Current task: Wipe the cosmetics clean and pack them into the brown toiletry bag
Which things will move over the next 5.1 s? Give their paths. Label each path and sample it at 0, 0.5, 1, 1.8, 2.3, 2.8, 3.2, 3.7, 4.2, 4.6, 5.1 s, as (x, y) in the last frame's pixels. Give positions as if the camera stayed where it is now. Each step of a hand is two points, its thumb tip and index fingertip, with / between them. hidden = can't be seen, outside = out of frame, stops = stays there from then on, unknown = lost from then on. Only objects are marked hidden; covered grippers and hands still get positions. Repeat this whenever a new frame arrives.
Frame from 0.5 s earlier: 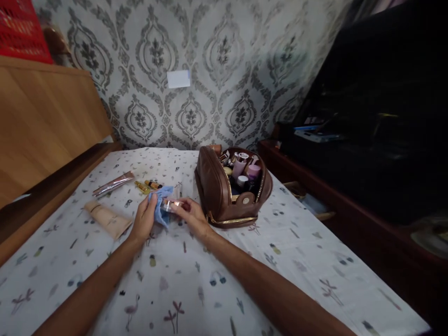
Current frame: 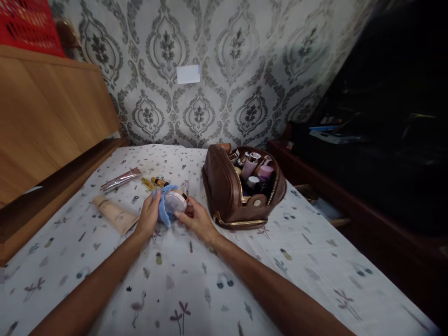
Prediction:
blue cleaning cloth: (164, 205) (180, 207) (172, 206) (167, 209) (188, 217) (235, 158) (230, 156) (225, 154) (217, 156) stops
round pink powder compact: (175, 203) (185, 211) (183, 201) (182, 204) (204, 177) (281, 157) (273, 154) hidden hidden hidden hidden
left hand: (160, 190)/(169, 192) (178, 207)/(185, 199) (171, 195)/(177, 190) (174, 197)/(174, 197) (192, 188)/(193, 192) (227, 155)/(244, 148) (231, 156)/(237, 158) (218, 149)/(226, 153) (216, 150)/(228, 149) stops
right hand: (173, 213)/(178, 208) (180, 218)/(183, 212) (183, 208)/(185, 209) (184, 202)/(185, 198) (208, 187)/(215, 182) (290, 159)/(299, 144) (279, 153)/(281, 146) (237, 151)/(232, 148) (238, 158)/(231, 153) (237, 173)/(228, 168) (232, 154)/(227, 151)

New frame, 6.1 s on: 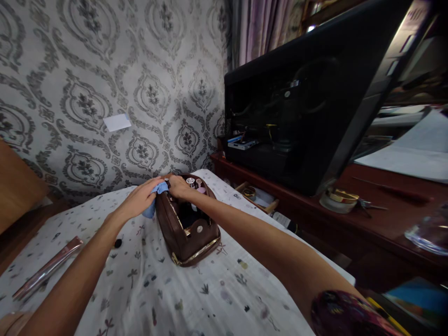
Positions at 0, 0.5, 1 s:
blue cleaning cloth: (154, 197) (153, 199) (140, 219)
left hand: (154, 191)/(164, 181) (152, 194)/(162, 182) (140, 211)/(143, 196)
right hand: (171, 192)/(168, 188) (173, 193)/(169, 188) (181, 189)/(178, 197)

